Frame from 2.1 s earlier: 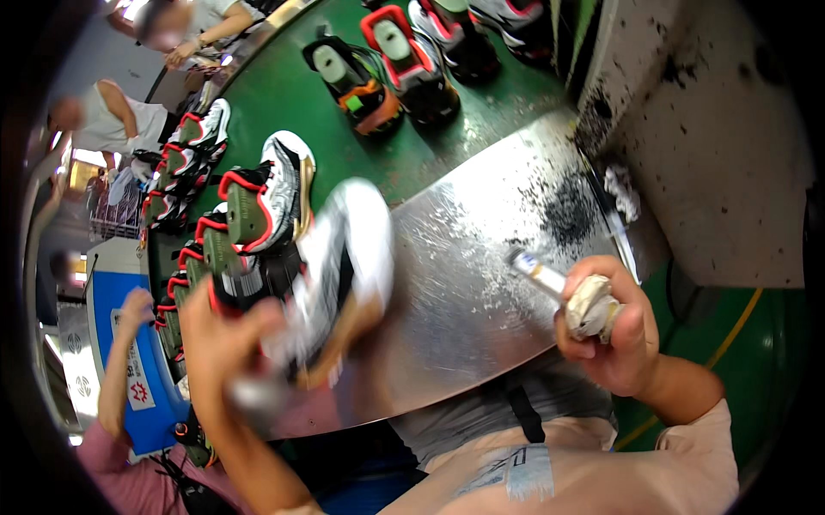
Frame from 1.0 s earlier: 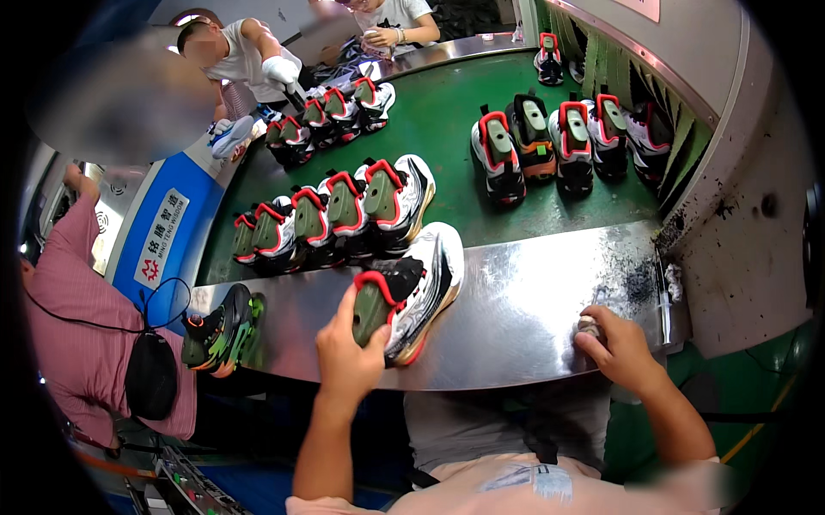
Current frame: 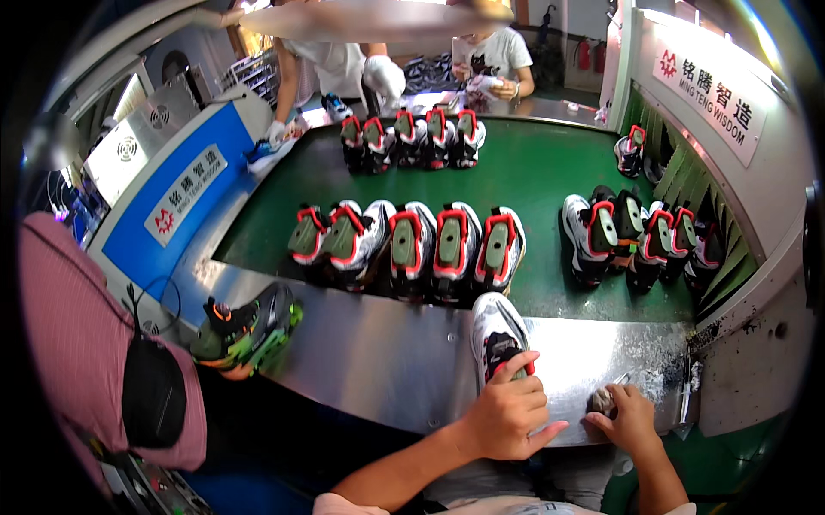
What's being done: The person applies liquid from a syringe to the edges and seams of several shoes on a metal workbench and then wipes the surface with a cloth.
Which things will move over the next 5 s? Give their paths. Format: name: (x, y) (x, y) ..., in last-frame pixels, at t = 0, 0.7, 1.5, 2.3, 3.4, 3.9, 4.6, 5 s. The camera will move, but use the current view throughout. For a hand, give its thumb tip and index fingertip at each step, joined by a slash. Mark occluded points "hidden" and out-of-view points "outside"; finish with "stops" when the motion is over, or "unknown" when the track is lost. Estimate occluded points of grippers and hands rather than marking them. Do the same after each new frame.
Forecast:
white sneaker with red collar and gold sole: (500, 342) (511, 351) (507, 341) (432, 350) stops
black sneaker with green and orange accents: (247, 331) (247, 331) (247, 331) (247, 331) (241, 324) (451, 281) (566, 381) (535, 420)
clear syringe with tape-wrapped grip: (601, 402) (426, 184) hidden hidden hidden hidden hidden hidden
syringe filled with black liquid: (686, 384) (686, 384) (686, 384) (686, 384) (686, 384) (686, 384) (671, 402) (675, 401)
left hand: (557, 425)/(539, 416) (426, 194)/(424, 181) (387, 142)/(383, 149) (350, 242)/(325, 213) (221, 338)/(210, 314) (380, 301)/(407, 219) (515, 388)/(540, 340) (496, 441)/(502, 433)
right hand: (589, 420)/(610, 391) (490, 273)/(500, 187) (480, 450)/(508, 386) (511, 246)/(546, 238) (488, 430)/(479, 342) (539, 424)/(542, 389) (670, 436)/(667, 397) (680, 410)/(675, 388)

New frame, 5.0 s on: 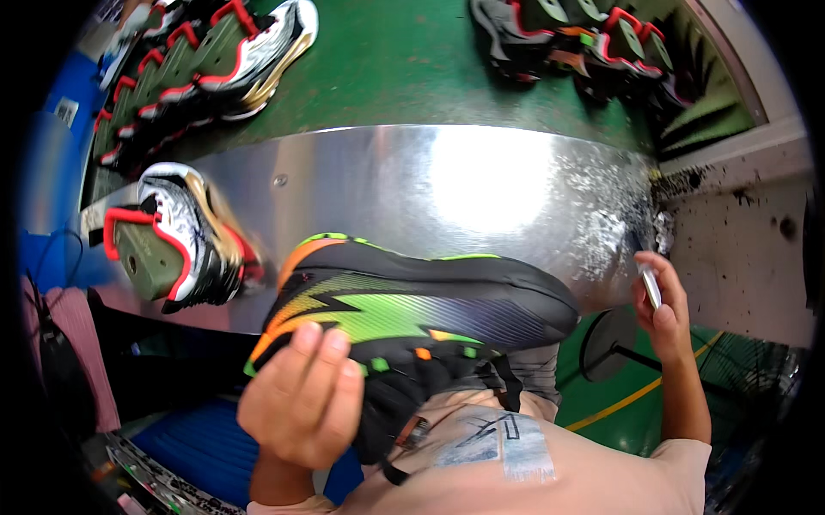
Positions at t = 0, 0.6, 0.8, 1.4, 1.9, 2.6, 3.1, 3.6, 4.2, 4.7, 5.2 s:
black sneaker with green and orange accents: (410, 322) (376, 327) (363, 327) (364, 330) (400, 337) (421, 306) (380, 275) (442, 261) (484, 270) (469, 276) (435, 287)
syringe filled with black liquid: (646, 276) (388, 263) (381, 254) (429, 307) (548, 355) (640, 315) (632, 265) (641, 259) (618, 307) (605, 339) (669, 255)
left hand: (346, 370)/(347, 361) (360, 393)/(365, 383) (351, 386)/(348, 375) (346, 396)/(348, 385) (338, 400)/(331, 396) (344, 356)/(310, 314) (269, 306)/(270, 214) (418, 338)/(388, 241) (499, 342)/(477, 264) (506, 339)/(445, 256) (392, 354)/(395, 293)
right hand: (661, 301)/(642, 252) (528, 1)/(333, 255) (458, 23)/(329, 251) (643, 274)/(427, 307) (760, 354)/(570, 363) (756, 325)/(653, 326) (697, 286)/(592, 289) (707, 306)/(600, 284) (610, 319)/(594, 337) (623, 461)/(569, 351) (680, 294)/(653, 234)

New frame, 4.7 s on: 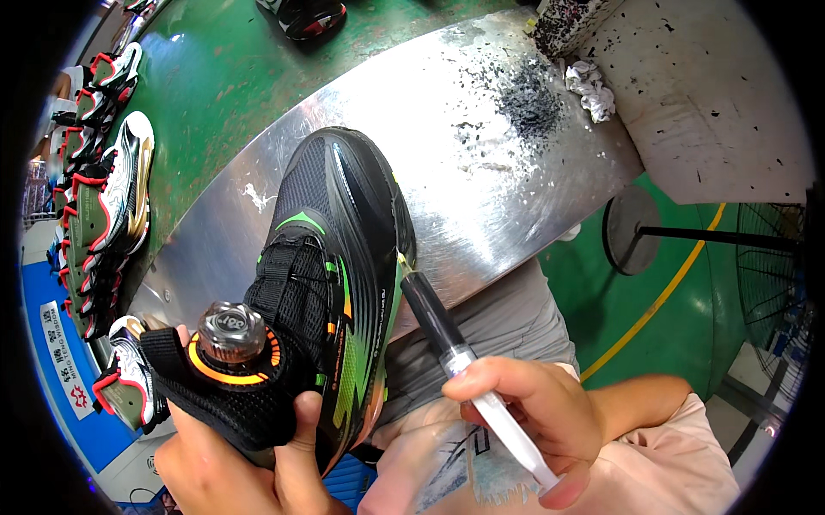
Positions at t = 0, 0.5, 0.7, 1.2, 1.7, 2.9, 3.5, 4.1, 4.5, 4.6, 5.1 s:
black sneaker with green and orange accents: (316, 303) (306, 322) (305, 342) (297, 335) (311, 289) (241, 267) (187, 280) (212, 298) (301, 341) (308, 341) (301, 317)
clear syringe with tape-wrapped grip: hidden hidden hidden hidden hidden (165, 103) (292, 5) (527, 210) (537, 172) (562, 149) (162, 333)
syringe filled with black liquid: (464, 367) (579, 132) (549, 128) (545, 109) (556, 87) hidden hidden (564, 94) stops
left hand: (305, 399)/(202, 335) (245, 424)/(191, 384) (290, 479)/(233, 433) (257, 438)/(206, 416) (232, 403)/(177, 360) (142, 423)/(142, 427) (179, 379)/(131, 340) (171, 333)/(158, 274) (275, 438)/(278, 445) (282, 439)/(281, 448) (273, 439)/(257, 443)
right hand: outside/(463, 363) (641, 198)/(561, 106) (615, 211)/(518, 110) (627, 299)/(502, 90) (569, 178)/(559, 121) (145, 126)/(150, 112) outside (529, 255)/(524, 191) (555, 195)/(542, 160) (553, 181)/(546, 150) (64, 271)/(169, 329)

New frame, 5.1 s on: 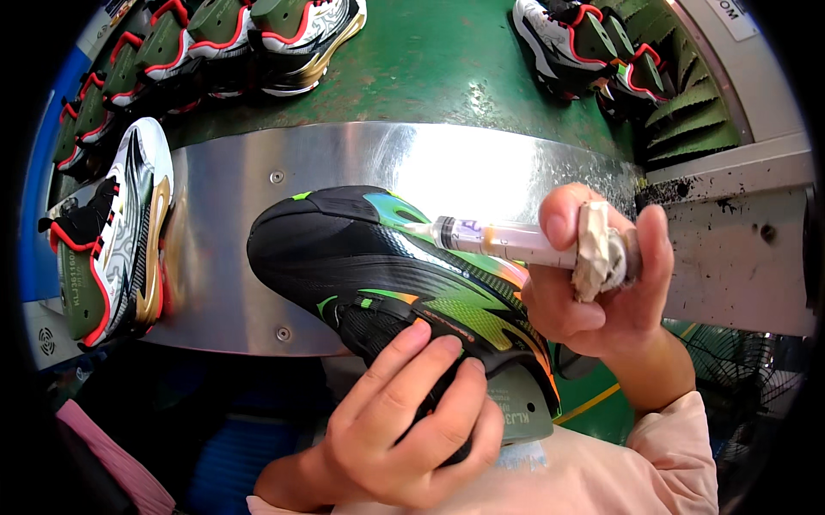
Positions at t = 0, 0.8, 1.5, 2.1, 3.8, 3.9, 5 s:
black sneaker with green and orange accents: (406, 290) (386, 316) (391, 326) (397, 315) (485, 272) (489, 271) (397, 293)
clear syringe with tape-wrapped grip: (528, 243) (561, 325) (590, 350) (539, 341) (612, 317) (614, 317) (628, 274)
left hand: (472, 397)/(480, 396) (408, 417)/(419, 430) (423, 438)/(435, 443) (432, 434)/(441, 440) (498, 298)/(535, 188) (505, 294)/(543, 180) (353, 365)/(351, 389)
right hand: (685, 189)/(533, 244) (680, 313)/(568, 326) (714, 347)/(592, 356) (644, 339)/(570, 356) (672, 334)/(586, 327) (671, 337)/(590, 326) (632, 326)/(614, 275)

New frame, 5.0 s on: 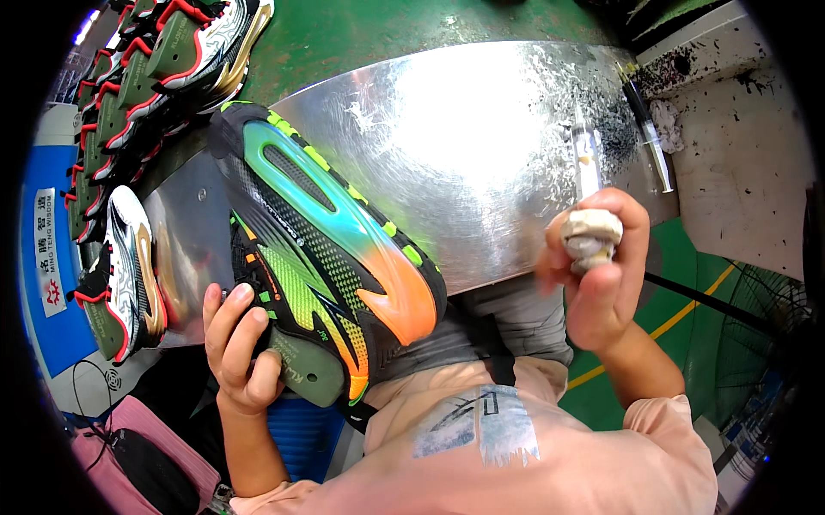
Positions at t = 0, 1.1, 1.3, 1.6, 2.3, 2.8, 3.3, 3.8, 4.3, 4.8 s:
white sneaker with red collar and gold sole: (209, 49) (209, 49) (209, 49) (208, 36) (300, 104) (269, 150) (290, 241) (318, 277) (310, 272) (311, 273)
black sneaker with green and orange accents: (329, 257) outside outside outside stops
clear syringe with tape-wrapped grip: (589, 193) (596, 142) (579, 150) (593, 168) (666, 155) (635, 182) (659, 138) (141, 241) (147, 266) (164, 267)
left hand: (279, 333)/(265, 355) outside outside (193, 62)/(160, 60) (247, 271)/(178, 66) (370, 262)/(288, 178) (300, 318)/(291, 263) (345, 397)/(340, 399) (327, 412)/(312, 390) (326, 404)/(307, 390)
right hand: (596, 279)/(575, 196) (576, 203)/(580, 149) (545, 200)/(564, 149) (554, 228)/(570, 181) (704, 151)/(681, 160) (654, 188)/(634, 172) (699, 135)/(674, 139) unknown

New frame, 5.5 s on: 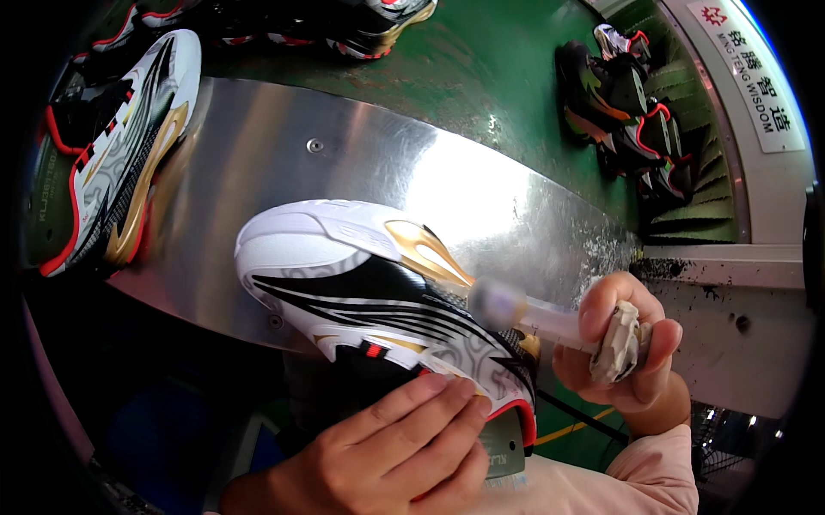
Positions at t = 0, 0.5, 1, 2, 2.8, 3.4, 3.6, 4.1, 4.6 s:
white sneaker with red collar and gold sole: (387, 309) (391, 346) (376, 348) (396, 314) (526, 326) (553, 304) (559, 307) (503, 362) (386, 376)
clear syringe with tape-wrapped grip: (561, 324) (580, 387) (587, 401) (548, 390) (595, 361) (610, 343) (610, 346) (527, 220) (547, 393)
left hand: (457, 441)/(455, 440) (403, 448)/(415, 462) (398, 455)/(405, 462) (443, 462)/(452, 457) (510, 401)/(527, 350) (565, 289)/(570, 198) (578, 280)/(573, 205) (445, 353)/(487, 326) (337, 485)/(321, 480)
right hand: (698, 330)/(550, 323) (686, 386)/(590, 390) (709, 394)/(607, 392) (651, 415)/(613, 351) (660, 376)/(584, 367) (643, 376)/(590, 348) (641, 381)/(588, 351) (587, 207)/(550, 213) (704, 394)/(555, 394)

